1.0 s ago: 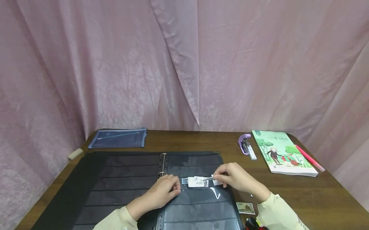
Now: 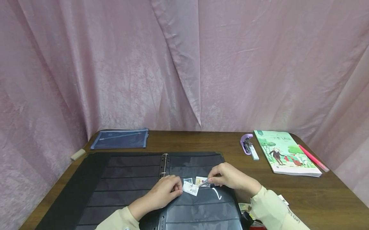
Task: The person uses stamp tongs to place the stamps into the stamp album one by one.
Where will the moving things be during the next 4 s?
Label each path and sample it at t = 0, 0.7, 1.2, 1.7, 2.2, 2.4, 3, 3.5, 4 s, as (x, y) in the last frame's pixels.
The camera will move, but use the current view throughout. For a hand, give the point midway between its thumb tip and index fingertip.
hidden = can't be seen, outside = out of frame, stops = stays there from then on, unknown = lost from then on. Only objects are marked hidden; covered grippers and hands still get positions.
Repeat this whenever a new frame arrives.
metal stamp tongs: (206, 183) (206, 180) (206, 180) (203, 179) (208, 183) (210, 184) (215, 185) (220, 177) (237, 177)
white rectangular stamp with faint drawing: (191, 188) (191, 188) (191, 191) (191, 192) (194, 195) (196, 195) (200, 195) stops
right hand: (207, 181) (206, 178) (207, 179) (203, 180) (208, 182) (211, 183) (216, 184) (222, 177) (240, 176)

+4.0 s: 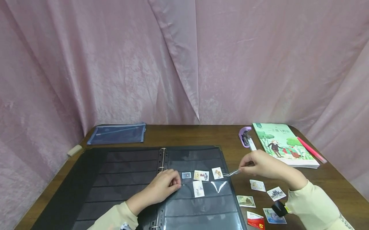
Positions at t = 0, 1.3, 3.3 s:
metal stamp tongs: (235, 172) (278, 186) (273, 175)
pale white squarish stamp: (258, 185) (258, 185) (251, 177)
right hand: (238, 171) (278, 185) (275, 175)

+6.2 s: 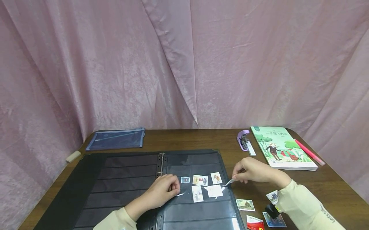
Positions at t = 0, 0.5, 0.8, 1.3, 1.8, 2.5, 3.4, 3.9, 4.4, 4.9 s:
metal stamp tongs: (231, 181) (233, 178) (243, 180) (258, 194) (268, 200) (264, 203) (265, 205) (267, 202) (258, 193) (233, 186)
green landscape stamp: (245, 205) (245, 205) (245, 205) (245, 205) (245, 205) (245, 205) (247, 207) (249, 204) (239, 196) (216, 192)
left hand: (177, 191) (177, 190) (177, 191) (181, 209) (179, 210) (179, 210) (179, 212) (180, 210) (182, 207) (181, 207)
right hand: (232, 179) (236, 176) (245, 179) (259, 192) (268, 199) (265, 201) (266, 204) (268, 201) (259, 192) (234, 185)

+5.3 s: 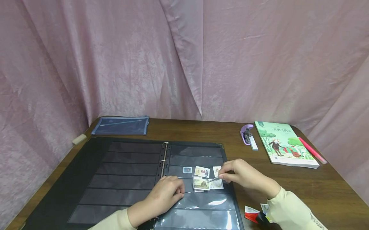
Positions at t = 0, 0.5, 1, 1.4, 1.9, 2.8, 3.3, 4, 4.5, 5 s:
metal stamp tongs: (217, 179) (208, 181) (206, 185) (206, 189) (215, 183) (252, 196) (279, 216) (272, 216) (273, 211) (263, 192)
green landscape stamp: (201, 184) (193, 189) (192, 194) (192, 198) stops
red and white stamp: (251, 215) (251, 215) (251, 215) (251, 215) (251, 215) (251, 215) (251, 215) (252, 213) (251, 210) (243, 193)
right hand: (218, 177) (209, 180) (207, 183) (206, 187) (216, 181) (254, 196) (280, 218) (275, 219) (276, 212) (265, 192)

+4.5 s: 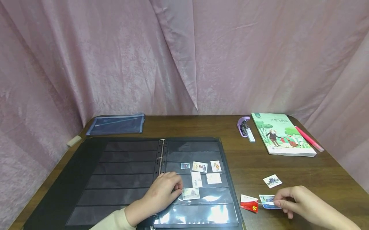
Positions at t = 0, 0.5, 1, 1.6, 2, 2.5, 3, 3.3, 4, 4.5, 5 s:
metal stamp tongs: (271, 203) (261, 184) (238, 176) (226, 176) (224, 178) (221, 178) (219, 179) (218, 181) (222, 178) (247, 186) (279, 198)
red and white stamp: (249, 204) (240, 187) (220, 181) (211, 186) (211, 186) (210, 187) (209, 193) stops
right hand: (274, 204) (263, 184) (238, 175) (226, 175) (225, 177) (222, 176) (219, 178) (217, 179) (224, 177) (249, 185) (282, 198)

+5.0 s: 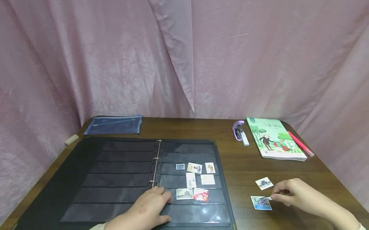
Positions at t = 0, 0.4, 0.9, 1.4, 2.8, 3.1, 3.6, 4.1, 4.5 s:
metal stamp tongs: (269, 198) (283, 202) (278, 202) (277, 204) (265, 195) (254, 187) (231, 183) (212, 185) (206, 187)
blue picture stamp: (261, 203) (261, 203) (257, 203) (255, 203) (242, 197) (231, 191) (209, 190) (191, 193) (186, 197)
right hand: (271, 198) (285, 202) (282, 202) (280, 203) (267, 194) (257, 188) (234, 183) (214, 183) (207, 186)

